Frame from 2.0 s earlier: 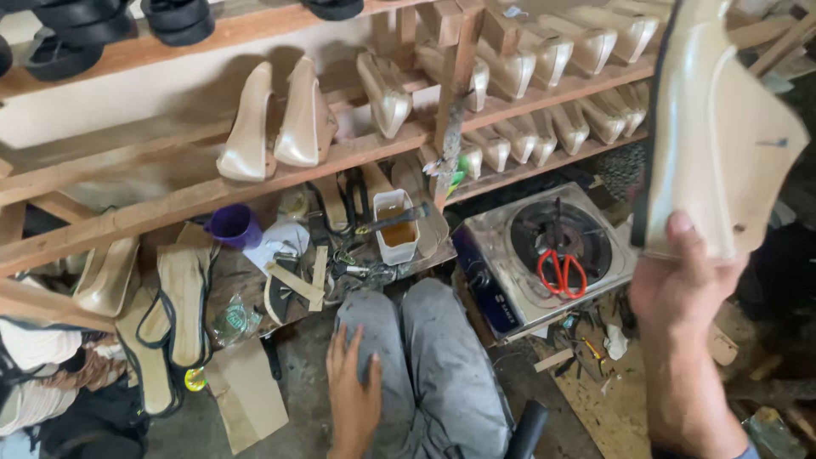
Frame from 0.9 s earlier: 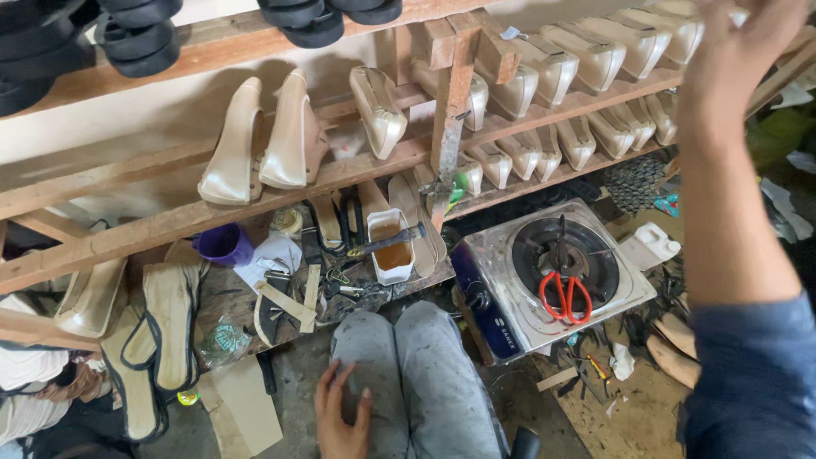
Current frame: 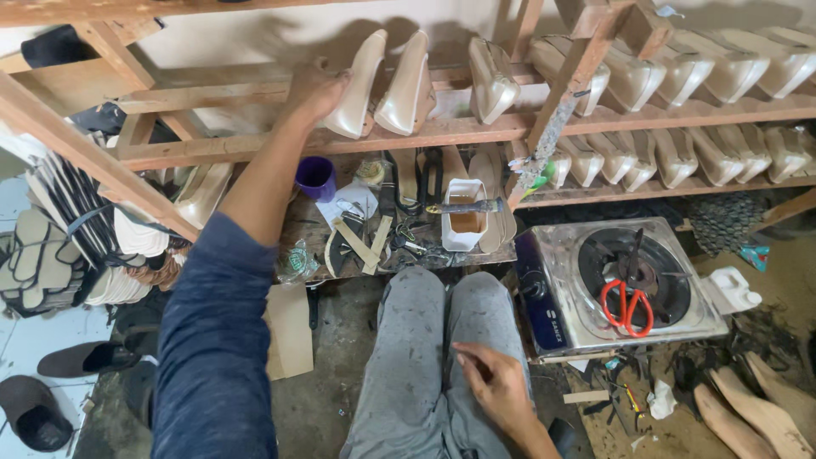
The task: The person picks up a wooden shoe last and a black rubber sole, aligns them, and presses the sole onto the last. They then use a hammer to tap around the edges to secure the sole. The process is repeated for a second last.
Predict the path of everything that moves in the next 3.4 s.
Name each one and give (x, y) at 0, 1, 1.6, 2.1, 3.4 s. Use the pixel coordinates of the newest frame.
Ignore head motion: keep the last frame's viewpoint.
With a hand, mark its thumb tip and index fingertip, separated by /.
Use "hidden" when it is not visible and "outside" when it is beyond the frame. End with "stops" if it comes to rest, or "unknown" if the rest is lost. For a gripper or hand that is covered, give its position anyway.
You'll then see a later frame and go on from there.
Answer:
wooden last with cream shoe upper: (357, 87) (337, 176) (421, 314) (391, 302) (439, 346)
hammer with black handle: (558, 441) (558, 441) (558, 441) (558, 441) (513, 352)
left hand: (366, 59)/(332, 43) (316, 187)/(330, 177) (407, 306)/(404, 267) (393, 301)/(376, 262) (451, 318)/(452, 287)
right hand: (460, 364)/(456, 350) (436, 351)/(435, 325) (437, 354)/(407, 346) (456, 342)/(450, 323) (478, 349)/(485, 342)

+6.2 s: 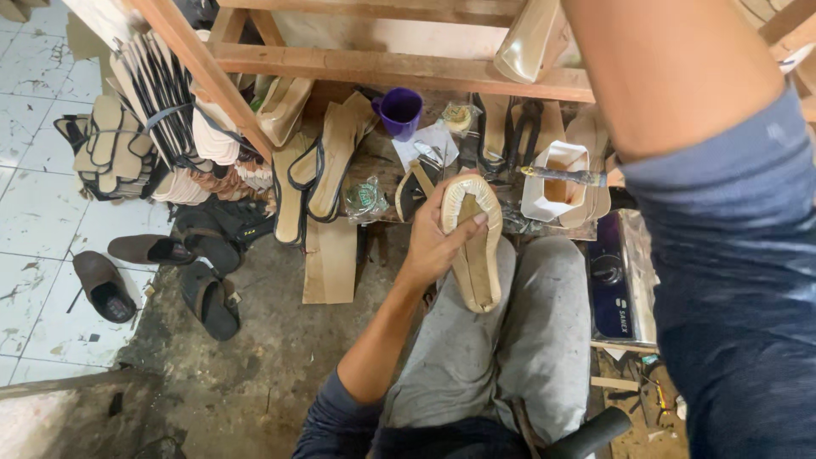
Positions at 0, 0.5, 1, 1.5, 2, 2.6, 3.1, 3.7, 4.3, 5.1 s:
wooden last with cream shoe upper: (473, 242) (462, 226) (507, 249) (543, 345) (528, 387) (513, 263) (510, 254) (506, 254) (510, 257) (480, 255)
black rubber sole: hidden (592, 298) (601, 294) (625, 254) (607, 259) (565, 280) (521, 286) (518, 288) (516, 286) (472, 276)
left hand: (482, 221)/(476, 177) (472, 197)/(465, 152) (515, 225)/(513, 175) (561, 388)/(582, 374) outside (525, 252)/(522, 200) (534, 254)/(529, 213) (530, 250)/(529, 216) (522, 244)/(524, 215) (467, 219)/(474, 203)

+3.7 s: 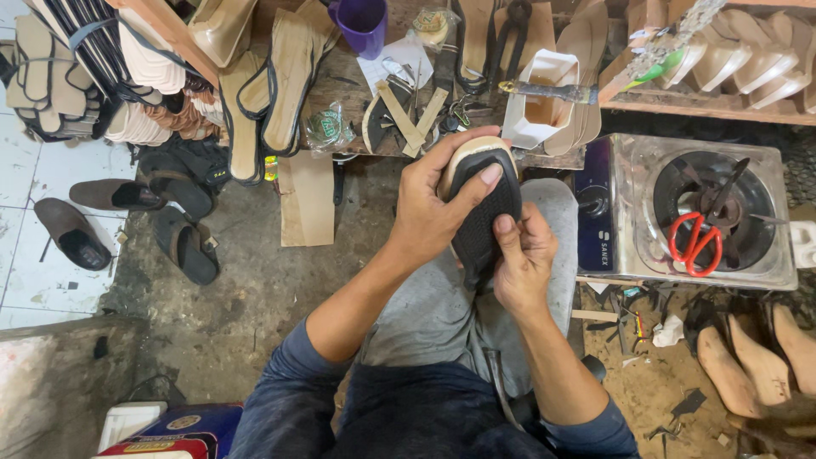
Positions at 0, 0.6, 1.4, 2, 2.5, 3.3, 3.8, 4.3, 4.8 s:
wooden last with cream shoe upper: (469, 179) (474, 182) (441, 182) (436, 184) (433, 187) (450, 184) (501, 265) (494, 298) (498, 290)
black rubber sole: (482, 217) (480, 215) (432, 206) (427, 203) (423, 203) (452, 203) (503, 296) (499, 327) (499, 313)
left hand: (493, 171)/(494, 130) (484, 164)/(489, 129) (421, 136)/(433, 118) (412, 131)/(424, 115) (425, 171)/(415, 124) (456, 199)/(430, 136) (454, 309)/(428, 269) (493, 303)/(488, 278) (496, 291)/(489, 267)
right hand: (505, 220)/(493, 220) (498, 219)/(489, 222) (446, 223)/(448, 244) (440, 213)/(447, 236) (442, 220)/(450, 245) (466, 231)/(463, 233) (541, 297)/(591, 258) (507, 315)/(533, 280) (505, 303)/(532, 266)

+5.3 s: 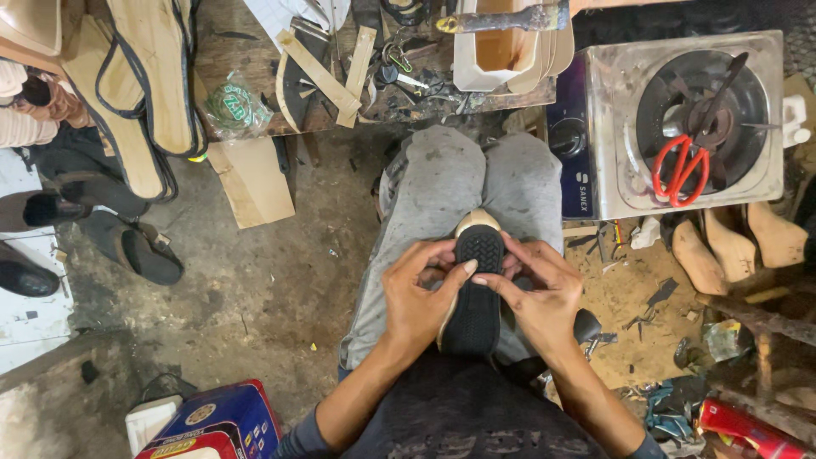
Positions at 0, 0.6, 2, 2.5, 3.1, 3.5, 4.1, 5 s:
wooden last with cream shoe upper: (472, 268) (468, 296) (486, 248) (482, 234) (430, 216) (418, 210) (435, 199) (435, 210)
black rubber sole: (474, 291) (473, 322) (494, 296) (483, 270) (430, 248) (419, 237) (439, 229) (445, 237)
left hand: (470, 265)/(457, 240) (485, 293)/(470, 232) (514, 307)/(522, 281) (484, 275)/(469, 247) (428, 257)/(408, 223) (409, 236)/(390, 209) (446, 232)/(436, 192) (486, 231)/(491, 197)
right hand: (480, 277)/(503, 234) (482, 312)/(532, 208) (507, 281)/(534, 280) (470, 266)/(532, 228) (444, 243)/(459, 233) (436, 238)/(465, 209) (476, 234)/(488, 222) (509, 232)/(532, 218)

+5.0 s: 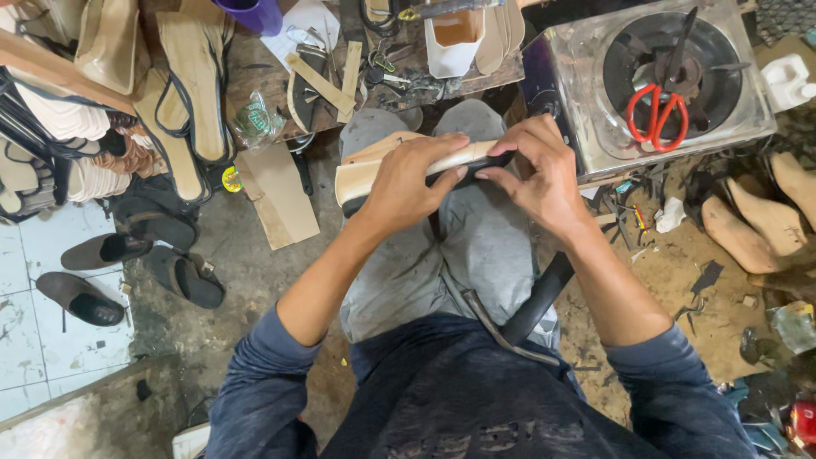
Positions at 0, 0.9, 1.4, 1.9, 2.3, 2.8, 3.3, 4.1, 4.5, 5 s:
wooden last with cream shoe upper: (414, 162) (425, 167) (421, 132) (420, 168) (436, 167) (429, 171) (428, 164) (414, 164) (428, 165) (430, 167)
black rubber sole: (427, 185) (432, 189) (425, 160) (421, 213) (437, 211) (432, 214) (432, 204) (415, 197) (431, 196) (434, 195)
left hand: (462, 176)/(461, 144) (472, 183)/(473, 150) (410, 164)/(386, 109) (415, 225)/(404, 171) (422, 221)/(418, 185) (418, 232)/(405, 181) (407, 212)/(399, 176) (384, 193)/(378, 165) (431, 213)/(421, 190) (454, 201)/(432, 191)
right hand: (484, 175)/(498, 154) (489, 177)/(486, 151) (428, 171)/(455, 93) (426, 212)/(428, 202) (429, 216)/(440, 203) (432, 218)/(438, 206) (420, 214)/(437, 191) (450, 206)/(447, 153) (492, 193)/(496, 164) (491, 190)/(497, 163)

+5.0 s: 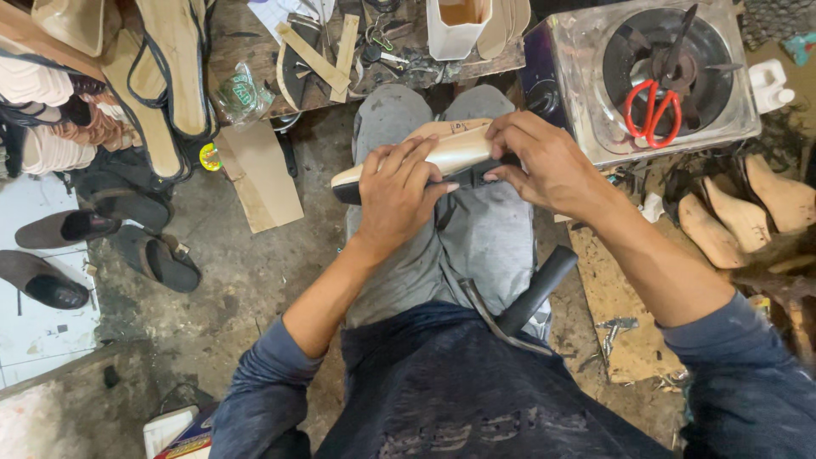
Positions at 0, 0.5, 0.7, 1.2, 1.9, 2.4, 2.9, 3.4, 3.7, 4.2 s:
black rubber sole: (433, 182) (434, 180) (429, 179) (434, 178) (435, 175) (429, 182) (426, 180) (424, 192) (418, 190) (428, 177)
left hand: (453, 189)/(433, 177) (455, 183)/(432, 174) (454, 184)/(432, 174) (437, 189)/(428, 164) (433, 180)/(417, 174) (411, 191)/(401, 171) (406, 189)/(388, 147) (392, 190)/(381, 152) (368, 187)/(370, 153) (353, 160)/(363, 146)
right hand: (492, 179)/(501, 152) (484, 183)/(474, 134) (471, 180)/(471, 138) (466, 176)/(462, 143) (448, 171)/(454, 153) (441, 175)/(438, 161) (427, 180)/(428, 156) (410, 195)/(413, 155) (434, 192)/(428, 141) (480, 173)/(467, 131)

